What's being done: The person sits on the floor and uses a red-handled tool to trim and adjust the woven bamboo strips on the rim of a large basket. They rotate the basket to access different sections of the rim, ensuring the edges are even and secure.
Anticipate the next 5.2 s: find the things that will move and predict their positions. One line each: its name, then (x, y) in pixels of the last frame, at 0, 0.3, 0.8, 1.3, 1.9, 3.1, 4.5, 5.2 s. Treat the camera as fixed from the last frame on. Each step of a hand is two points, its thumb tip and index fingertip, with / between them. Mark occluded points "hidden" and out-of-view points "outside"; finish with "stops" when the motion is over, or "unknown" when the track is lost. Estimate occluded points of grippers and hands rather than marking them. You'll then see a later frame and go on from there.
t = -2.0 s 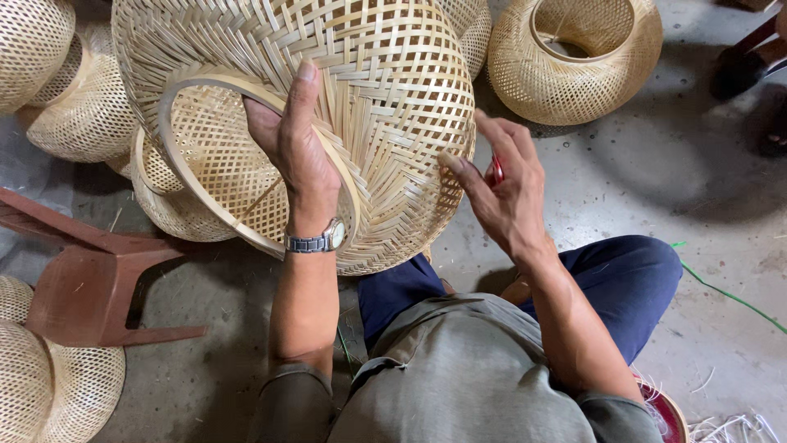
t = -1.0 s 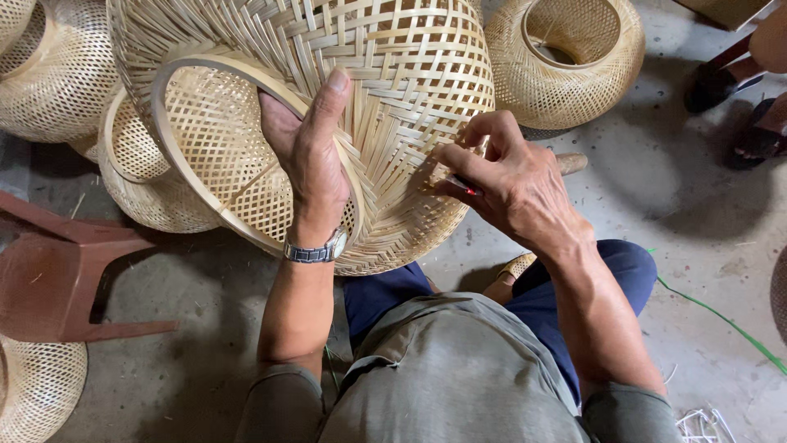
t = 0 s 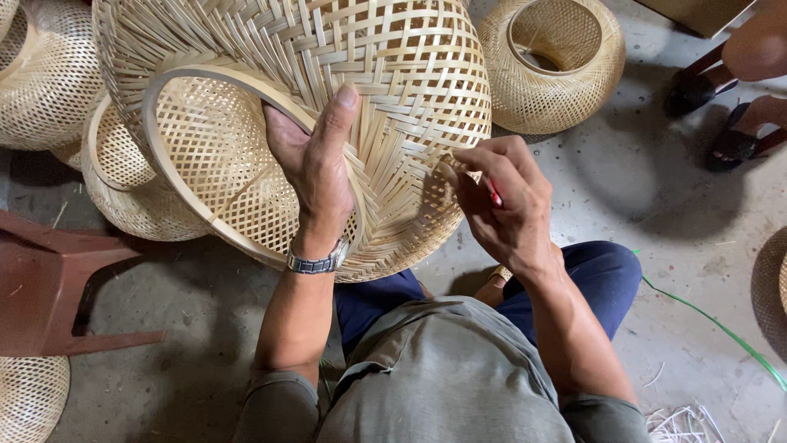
large woven bamboo basket: (293, 121) (294, 120) (297, 122) (300, 121) (290, 121) (297, 121) (329, 123) (267, 120)
knife with red band and long wooden handle: (497, 197) (496, 194) (496, 199) (489, 198) (503, 211) (484, 208) (503, 162) (502, 183)
left hand: (349, 103)/(278, 52) (356, 107)/(288, 58) (367, 110)/(295, 62) (381, 119)/(312, 72) (351, 111)/(285, 62) (358, 119)/(301, 63) (367, 114)/(326, 47) (382, 131)/(311, 106)
right hand: (445, 174)/(455, 153) (439, 172)/(454, 145) (443, 178)/(456, 149) (443, 172)/(451, 152) (451, 184)/(466, 165) (432, 197)/(432, 149) (446, 198)/(433, 139) (460, 166)/(485, 134)

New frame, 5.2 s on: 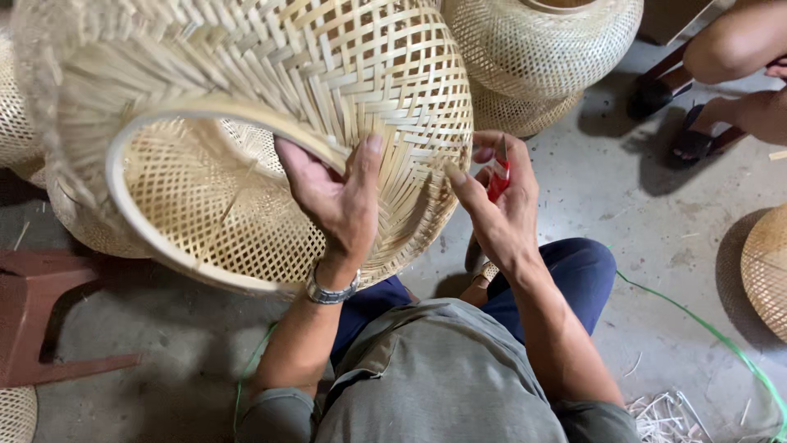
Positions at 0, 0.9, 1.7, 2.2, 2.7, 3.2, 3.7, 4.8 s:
large woven bamboo basket: (252, 129) (268, 128) (260, 122) (257, 120) (254, 121) (252, 120) (244, 119) (342, 126)
knife with red band and long wooden handle: (494, 191) (495, 193) (491, 220) (433, 245) (412, 256) (420, 266) (421, 270) (496, 200)
left hand: (374, 140)/(299, 114) (407, 182)/(328, 149) (365, 163)/(294, 135) (359, 166)/(285, 135) (357, 170)/(280, 139) (356, 173)/(277, 140) (346, 171)/(268, 134) (401, 152)/(291, 51)
right hand: (453, 175)/(476, 142) (468, 184)/(485, 143) (444, 201)/(454, 170) (409, 234)/(431, 157) (395, 254)/(433, 160) (388, 258)/(430, 164) (398, 259)/(418, 160) (438, 203)/(494, 118)

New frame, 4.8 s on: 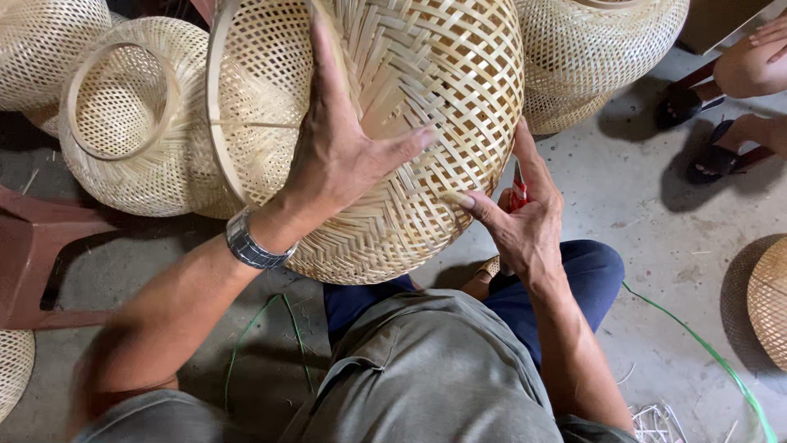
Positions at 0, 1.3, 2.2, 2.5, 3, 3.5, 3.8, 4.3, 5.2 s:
large woven bamboo basket: (363, 113) (357, 148) stops
knife with red band and long wooden handle: (516, 203) (556, 256) (601, 188) (563, 260) (537, 280) (520, 280) (557, 273) (553, 266) (590, 266)
left hand: (423, 145)/(316, 30) (441, 179)/(386, 64) (452, 193)/(411, 78) (449, 197)/(410, 79) (449, 194)/(414, 83) (449, 195)/(412, 85) (449, 201)/(413, 86) (447, 194)/(412, 84) (452, 205)/(422, 93)
right hand: (455, 201)/(522, 117) (480, 239)/(494, 193) (486, 216)/(502, 217) (485, 244)/(487, 208) (461, 254)/(476, 209) (456, 249)/(470, 209) (468, 242)/(477, 221) (475, 245)/(476, 216) (488, 237)/(489, 218)

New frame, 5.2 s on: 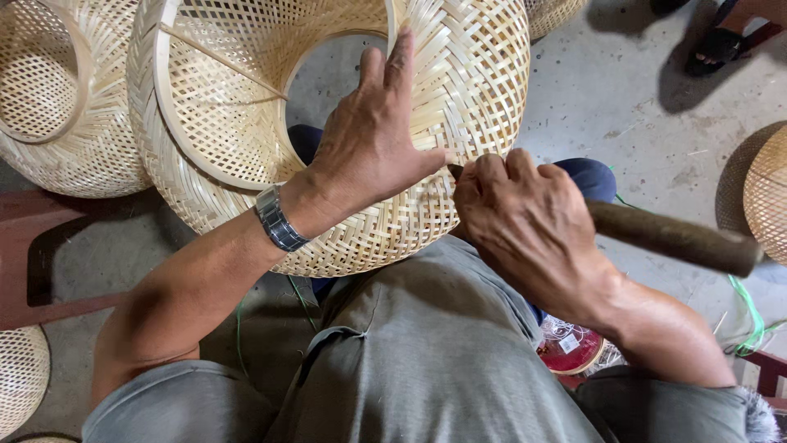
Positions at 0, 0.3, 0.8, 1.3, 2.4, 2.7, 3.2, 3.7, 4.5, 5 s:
large woven bamboo basket: (328, 103) (330, 106) (330, 105) (327, 104) (342, 31) (322, 29) (297, 24) (290, 34) stops
knife with red band and long wooden handle: (603, 219) (553, 221) (551, 234) (586, 227) (553, 132) (553, 121) (504, 150) (508, 147) (506, 162) (500, 158)
left hand: (443, 159)/(399, 23) (439, 155)/(384, 17) (438, 152)/(385, 17) (442, 165)/(390, 24) (387, 59)/(339, 5) (386, 66)/(344, 19) (390, 81)/(337, 30) (396, 95)/(336, 39) (390, 102)/(338, 59) (395, 110)/(343, 67)
right hand: (487, 194)/(487, 172) (473, 207)/(477, 171) (461, 208)/(476, 193) (459, 197)/(485, 200) (503, 125)/(550, 14) (494, 111)/(544, 16) (459, 116)/(470, 85) (460, 118)/(467, 93) (459, 126)/(475, 99) (457, 124)/(466, 91)

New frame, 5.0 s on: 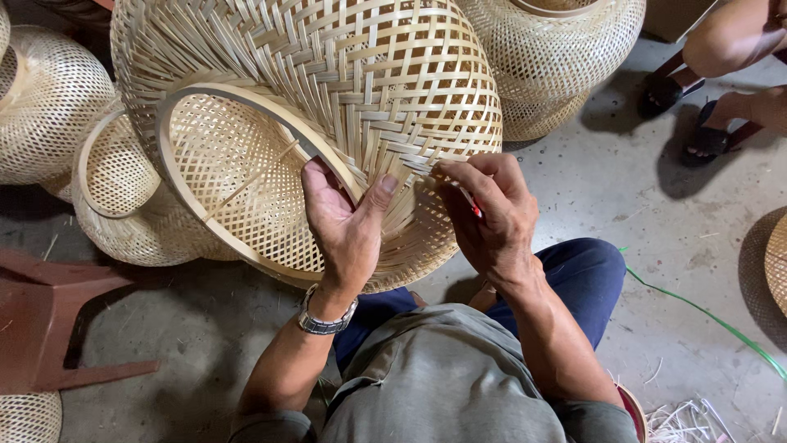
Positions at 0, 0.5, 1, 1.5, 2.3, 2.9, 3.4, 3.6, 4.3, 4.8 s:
large woven bamboo basket: (307, 132) (305, 132) (345, 132) (343, 136) (325, 139) (320, 138) (317, 140) (319, 139) (318, 139) (308, 137)
knife with red band and long wooden handle: (480, 213) (488, 217) (528, 199) (527, 200) (497, 227) (501, 215) (499, 217) (497, 219) (517, 195) (507, 185)
left hand: (389, 179)/(349, 149) (390, 182)/(351, 153) (341, 98)/(351, 102) (361, 82)/(342, 55) (347, 90)/(319, 53) (342, 94)/(312, 56) (340, 97)/(308, 56) (342, 97)/(312, 58) (345, 100)/(315, 62) (356, 109)/(311, 62)
right hand: (442, 187)/(445, 162) (448, 190)/(462, 164) (477, 189)/(529, 117) (483, 178)/(522, 129) (449, 204)/(469, 170) (452, 196)/(464, 177) (450, 193)/(465, 166) (451, 195)/(464, 167) (471, 177)/(505, 139) (471, 175)/(503, 116)

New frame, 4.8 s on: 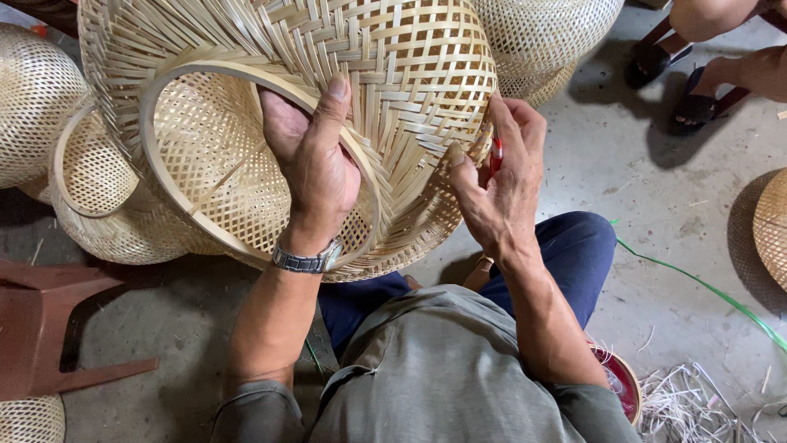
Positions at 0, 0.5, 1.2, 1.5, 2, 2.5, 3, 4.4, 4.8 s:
large woven bamboo basket: (290, 121) (251, 111) (253, 121) (253, 122) (255, 123) (255, 125) (247, 122) (316, 124) (253, 101)
knife with red band and long wooden handle: (496, 162) (465, 166) (461, 172) (455, 177) (450, 175) (479, 168) (458, 172) (522, 184) (484, 206)
left hand: (338, 89)/(290, 43) (308, 59)/(270, 14) (316, 84)/(284, 33) (324, 91)/(290, 46) (335, 106)/(292, 61) (288, 99)/(293, 91) (290, 99)/(296, 90) (232, 52)/(290, 55) (289, 58)/(293, 35)
right hand: (458, 155)/(489, 93) (424, 151)/(451, 105) (423, 147)/(431, 127) (421, 152)/(428, 123) (410, 157)/(415, 130) (455, 149)/(469, 115) (446, 168)/(457, 125) (486, 179)/(507, 101) (443, 196)/(458, 129)

